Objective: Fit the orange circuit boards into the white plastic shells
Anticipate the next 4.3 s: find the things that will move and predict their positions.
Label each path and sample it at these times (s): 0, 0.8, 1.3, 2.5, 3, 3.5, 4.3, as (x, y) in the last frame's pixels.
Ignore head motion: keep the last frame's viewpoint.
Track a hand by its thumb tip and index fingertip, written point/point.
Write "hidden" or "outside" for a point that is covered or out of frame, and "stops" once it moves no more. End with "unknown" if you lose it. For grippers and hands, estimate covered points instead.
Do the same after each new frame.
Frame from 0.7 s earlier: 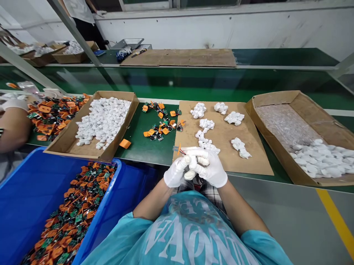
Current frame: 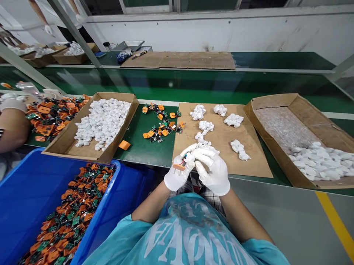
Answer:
orange circuit board with white shell: (182, 163) (184, 156) (186, 143) (199, 94) (194, 92) stops
left hand: (200, 160)/(198, 148) (191, 158)/(197, 170) (191, 146)/(193, 162) (188, 141)/(189, 144) (188, 141)/(190, 142) (187, 138)/(190, 141) (194, 140)/(195, 139)
right hand: (197, 162)/(191, 155) (187, 169)/(190, 160) (188, 157)/(187, 146) (199, 100)/(201, 98) (207, 141)/(208, 141) (245, 142)/(242, 141) (243, 154)/(238, 153)

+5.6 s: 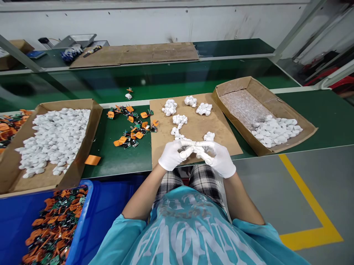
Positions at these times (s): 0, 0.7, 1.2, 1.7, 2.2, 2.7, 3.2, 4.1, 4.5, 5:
orange circuit board: hidden hidden hidden hidden hidden hidden hidden (165, 150) (168, 151) (170, 159)
white plastic shell: (197, 149) (197, 148) (198, 150) (203, 143) hidden hidden hidden hidden hidden hidden
left hand: (192, 148)/(193, 145) (192, 148)/(193, 143) (197, 151)/(199, 147) (201, 146)/(204, 144) (204, 144)/(204, 142) (207, 140)/(206, 135) (156, 129)/(148, 124) (169, 153)/(169, 143) (169, 154)/(169, 144) (169, 151)/(171, 147)
right hand: (197, 151)/(196, 145) (199, 149)/(199, 146) (199, 151)/(199, 149) (212, 146)/(209, 136) (216, 141)/(215, 138) (216, 131)/(214, 128) (219, 130)/(220, 126) (173, 156)/(166, 152) (174, 153)/(170, 148) (172, 151)/(169, 146)

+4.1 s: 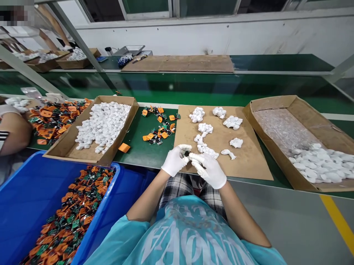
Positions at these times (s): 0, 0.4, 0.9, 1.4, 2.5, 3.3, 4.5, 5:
orange circuit board: (186, 154) (190, 156) (191, 164) (195, 164) (196, 149) (191, 150) (181, 156) (187, 153)
left hand: (189, 158)/(191, 148) (191, 158)/(191, 149) (193, 155)/(193, 152) (193, 157)/(192, 151) (187, 154)/(194, 160) (188, 152)/(189, 165) (193, 165)/(190, 169) (184, 157)/(188, 174)
right hand: (195, 162)/(188, 156) (195, 159)/(192, 153) (195, 156)/(193, 151) (195, 157)/(192, 155) (198, 157)/(195, 149) (191, 158)/(193, 157) (190, 166)/(191, 158) (189, 168)/(188, 158)

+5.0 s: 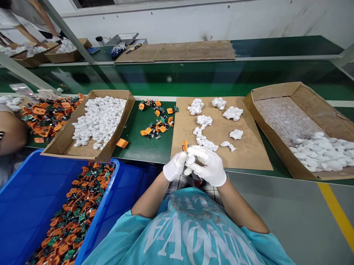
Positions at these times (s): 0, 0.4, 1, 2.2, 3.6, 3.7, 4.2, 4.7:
orange circuit board: (185, 146) (185, 142) (186, 141) (176, 146) (190, 145) (185, 141) (181, 142) (176, 150)
white plastic shell: (190, 158) (191, 158) (189, 156) (187, 151) (192, 160) (188, 155) (188, 153) (186, 151)
left hand: (182, 151)/(186, 167) (185, 148)/(193, 167) (186, 145)/(186, 165) (189, 152)/(194, 157) (186, 150)/(189, 169) (182, 146)/(186, 168) (181, 146)/(185, 165) (188, 148)/(194, 150)
right hand: (187, 161)/(186, 151) (188, 163)/(187, 152) (186, 161)/(184, 151) (194, 153)/(190, 149) (193, 153)/(190, 157) (186, 160)/(184, 152) (187, 157)/(186, 147) (190, 157)/(187, 147)

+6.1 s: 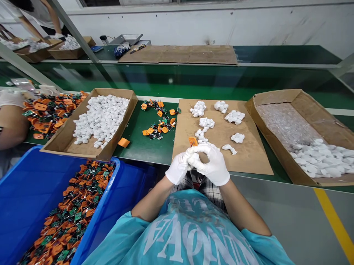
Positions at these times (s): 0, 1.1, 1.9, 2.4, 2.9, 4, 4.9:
orange circuit board: (193, 142) (177, 147) (179, 155) (186, 146) (186, 145) (175, 143) (197, 83)
white plastic shell: (194, 158) (191, 152) (191, 154) (192, 157) (191, 160) (184, 145) (197, 91)
left hand: (191, 148)/(191, 165) (193, 155)/(194, 159) (196, 155)/(197, 145) (193, 154)/(188, 166) (182, 148)/(199, 166) (193, 146)/(199, 143) (180, 138)/(184, 135)
right hand: (189, 155)/(191, 151) (196, 155)/(195, 144) (195, 158)/(189, 152) (188, 160)/(186, 153) (186, 165)/(184, 152) (195, 153)/(189, 142) (199, 93)/(200, 89)

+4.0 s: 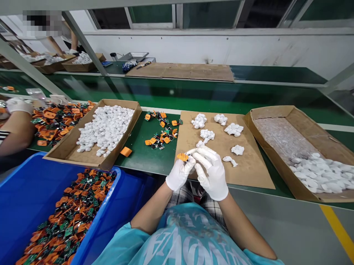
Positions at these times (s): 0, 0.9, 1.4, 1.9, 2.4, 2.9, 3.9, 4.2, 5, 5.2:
orange circuit board: (183, 157) (198, 98) (193, 100) stops
white plastic shell: (191, 159) (198, 105) (193, 104) stops
white plastic shell: (227, 158) (227, 158) (227, 158) (227, 158) (225, 160) (209, 161) (207, 164) (194, 161) (199, 157) (200, 157)
orange circuit board: (174, 133) (174, 133) (174, 133) (183, 141) stops
left hand: (195, 158)/(200, 154) (181, 148)/(185, 146) (180, 147)/(183, 144) (182, 147)/(184, 145) (200, 153)/(198, 152) (214, 156)/(207, 155) (213, 163)/(204, 162) (207, 158)/(199, 156) (200, 156)/(201, 150) (200, 157)/(200, 150)
right hand: (197, 165)/(192, 153) (200, 106)/(200, 103) (179, 127)/(179, 122) (219, 143)/(212, 140) (224, 162)/(223, 157) (212, 161)/(215, 149) (209, 164)/(206, 161) (232, 156)/(230, 152) (232, 158)/(231, 159) (230, 159)/(233, 154)

